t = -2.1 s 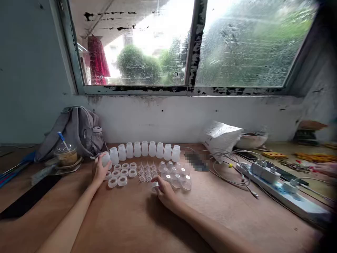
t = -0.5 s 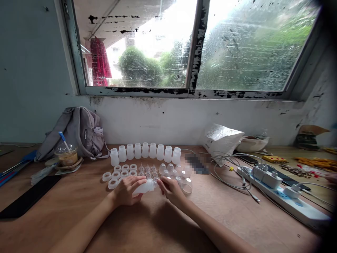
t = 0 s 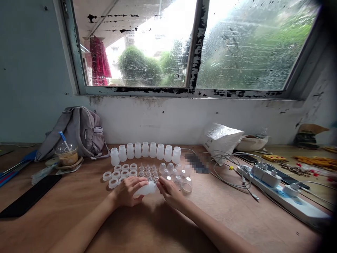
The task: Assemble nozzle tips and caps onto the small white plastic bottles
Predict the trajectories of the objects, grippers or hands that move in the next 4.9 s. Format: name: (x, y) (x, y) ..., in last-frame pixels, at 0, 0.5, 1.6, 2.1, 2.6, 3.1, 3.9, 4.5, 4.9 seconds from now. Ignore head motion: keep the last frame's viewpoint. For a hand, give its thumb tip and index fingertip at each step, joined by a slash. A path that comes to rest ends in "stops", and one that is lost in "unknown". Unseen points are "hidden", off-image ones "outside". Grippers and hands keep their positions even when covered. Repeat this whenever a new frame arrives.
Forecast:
small white plastic bottle: (145, 190) (144, 189) (145, 191) (148, 193) (147, 192) (147, 187) (146, 185) (146, 188) (149, 199)
white collar with nozzle tip: (153, 186) (151, 185) (156, 189) (157, 191) (157, 190) (156, 185) (155, 180) (156, 185) (160, 198)
clear dome cap: hidden hidden hidden hidden hidden (169, 183) (161, 176) (161, 183) (167, 196)
left hand: (142, 195)/(149, 184) (142, 194)/(149, 183) (147, 200)/(151, 183) (149, 201)/(152, 183) (148, 201)/(151, 182) (147, 195)/(150, 179) (146, 191)/(148, 181) (148, 195)/(149, 184) (153, 208)/(155, 193)
right hand: (158, 183)/(160, 190) (155, 187)/(156, 187) (153, 195)/(158, 192) (154, 187)/(162, 196) (162, 176)/(163, 185) (168, 181)/(168, 178) (165, 173)/(164, 172) (165, 173)/(164, 178) (163, 175)/(159, 188)

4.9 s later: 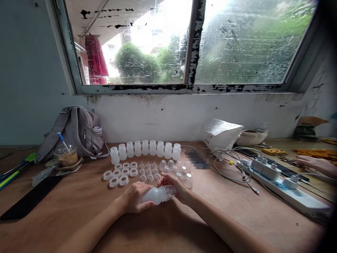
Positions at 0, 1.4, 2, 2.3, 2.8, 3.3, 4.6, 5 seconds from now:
small white plastic bottle: (150, 197) (150, 198) (148, 187) (117, 157) (105, 160) stops
white collar with nozzle tip: (161, 195) (162, 198) (159, 183) (118, 146) (103, 153) stops
clear dome cap: (167, 193) (167, 198) (164, 181) (118, 142) (102, 150) stops
white screw collar ring: (124, 181) (124, 181) (124, 181) (124, 181) (124, 181) (124, 181) (143, 186) (142, 185)
left hand: (154, 205)/(156, 190) (154, 207)/(155, 192) (150, 194)/(151, 182) (119, 160)/(119, 155) (109, 162)/(104, 159) (108, 157)/(99, 151) (143, 192)/(142, 185) (143, 191)/(143, 181)
right hand: (163, 172)/(160, 186) (163, 180)/(161, 189) (168, 169)/(161, 179) (162, 176)/(157, 186) (158, 179)/(156, 189) (158, 179)/(157, 189) (158, 183)/(154, 177) (159, 184)/(153, 180)

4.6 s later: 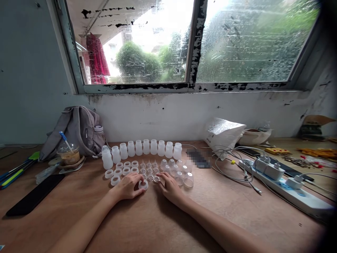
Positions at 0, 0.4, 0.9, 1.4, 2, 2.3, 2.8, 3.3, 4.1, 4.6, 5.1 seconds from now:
small white plastic bottle: (116, 155) (116, 155) (116, 155) (116, 155) (116, 155) (116, 155) (116, 155) (116, 155) (118, 152) (139, 175) (147, 183)
white screw collar ring: (143, 185) (143, 183) (146, 182) (150, 190) (151, 188) (154, 186) (157, 183) (157, 182) (160, 180) (157, 177) (156, 174)
clear nozzle tip: (156, 179) (154, 181) (151, 191) (150, 188) (151, 187) (154, 184) (157, 183) (156, 183) (160, 183) (157, 179) (158, 172)
left hand: (144, 190)/(143, 183) (144, 189)/(144, 180) (146, 189)/(148, 176) (151, 197)/(154, 185) (151, 183)/(152, 185) (152, 179)/(153, 178) (153, 191)/(156, 182) (152, 186)/(156, 182) (122, 151)/(121, 150) (138, 172)/(142, 170) (150, 186)/(146, 170)
right hand: (159, 182)/(155, 176) (159, 183)/(154, 178) (160, 187)/(154, 188) (162, 185)/(156, 184) (161, 191)/(152, 185) (158, 185)/(157, 184) (160, 183)/(160, 181) (160, 183)/(157, 178) (164, 184)/(157, 180) (159, 181)/(155, 170) (163, 176)/(159, 166)

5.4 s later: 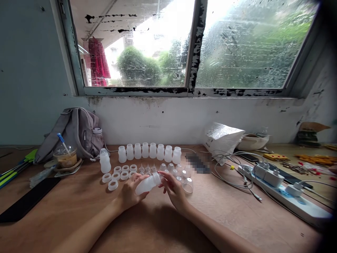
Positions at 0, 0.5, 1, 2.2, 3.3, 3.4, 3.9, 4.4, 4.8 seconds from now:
small white plastic bottle: (146, 186) (144, 186) (144, 186) (144, 196) (144, 184) (143, 184) (144, 185) (144, 186) (142, 190)
white screw collar ring: (156, 179) (155, 184) (155, 185) (155, 186) (154, 181) (154, 181) (155, 182) (155, 184) (154, 187)
clear nozzle tip: (160, 177) (159, 183) (160, 184) (161, 182) (159, 180) (159, 179) (160, 181) (160, 182) (160, 187)
clear dome cap: (179, 181) (179, 181) hidden hidden (172, 176) (169, 174) (162, 180) (162, 182) (160, 186)
left hand: (147, 191)/(149, 176) (143, 190)/(147, 179) (143, 192)/(147, 180) (149, 191)/(153, 190) (147, 191)/(147, 177) (147, 190)/(147, 177) (147, 192)/(148, 178) (147, 194)/(148, 179) (147, 198)/(147, 182)
right hand: (163, 180)/(159, 173) (160, 180)/(161, 186) (162, 179)/(164, 184) (159, 192)/(155, 178) (175, 178)/(176, 174) (175, 173)/(175, 171) (168, 179)/(169, 181) (166, 180)/(168, 183) (164, 185)/(166, 185)

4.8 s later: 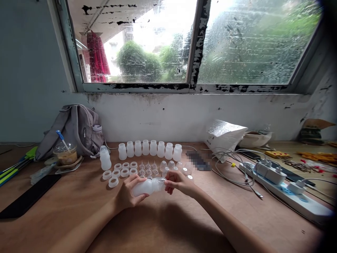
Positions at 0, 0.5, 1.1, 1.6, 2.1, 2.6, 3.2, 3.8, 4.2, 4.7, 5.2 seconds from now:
small white plastic bottle: (143, 188) (145, 183) (147, 183) (141, 175) (115, 155) stops
white screw collar ring: (155, 185) (155, 179) (147, 172) (141, 162) (114, 146) stops
clear nozzle tip: (160, 184) (160, 177) (147, 168) hidden hidden hidden hidden hidden hidden hidden hidden
clear dome cap: (161, 184) (160, 177) (147, 168) (140, 158) (114, 142) stops
white screw collar ring: (113, 182) (113, 182) (113, 182) (113, 182) (113, 182) (113, 182) (113, 182) (113, 182) (113, 182) (122, 178) (130, 173)
left hand: (147, 195)/(147, 180) (148, 189)/(147, 176) (151, 190)/(145, 171) (143, 160)/(143, 155) (118, 141)/(114, 140) (116, 145)/(112, 143) (116, 144)/(113, 143) (116, 145)/(113, 143) (115, 142)/(111, 139) (120, 179)/(118, 179) (131, 176)/(132, 177)
right hand: (165, 182)/(167, 183) (166, 174)/(166, 177) (161, 179)/(156, 177) (159, 182)/(155, 183) (158, 184)/(155, 185) (158, 184)/(154, 185) (158, 185)/(155, 185) (158, 185)/(155, 186) (158, 185)/(155, 186) (155, 185)/(153, 184) (155, 178)/(153, 179)

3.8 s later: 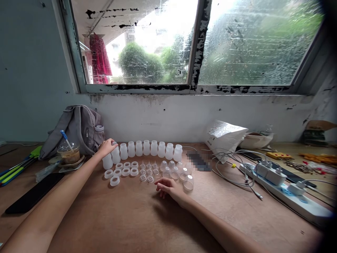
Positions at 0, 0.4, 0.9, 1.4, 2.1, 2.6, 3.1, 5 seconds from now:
white screw collar ring: (115, 181) (115, 181) (123, 176) (131, 172) (149, 184) (149, 191) (149, 190) (158, 180)
clear nozzle tip: (151, 179) (151, 179) (151, 179) (151, 179) (150, 192) (149, 189) (149, 188) (159, 183)
left hand: (117, 145)/(114, 143) (117, 142)/(113, 139) (121, 178)/(120, 178) (132, 175)/(133, 176) (148, 190)/(149, 180) (151, 199)/(150, 187) (151, 196)/(151, 185) (129, 149)/(128, 148)
right hand: (158, 184)/(155, 185) (158, 184)/(155, 185) (155, 184)/(153, 183) (156, 178)/(153, 178) (156, 189)/(152, 188) (159, 184)/(153, 183) (159, 185)/(153, 183) (161, 184)/(154, 180)

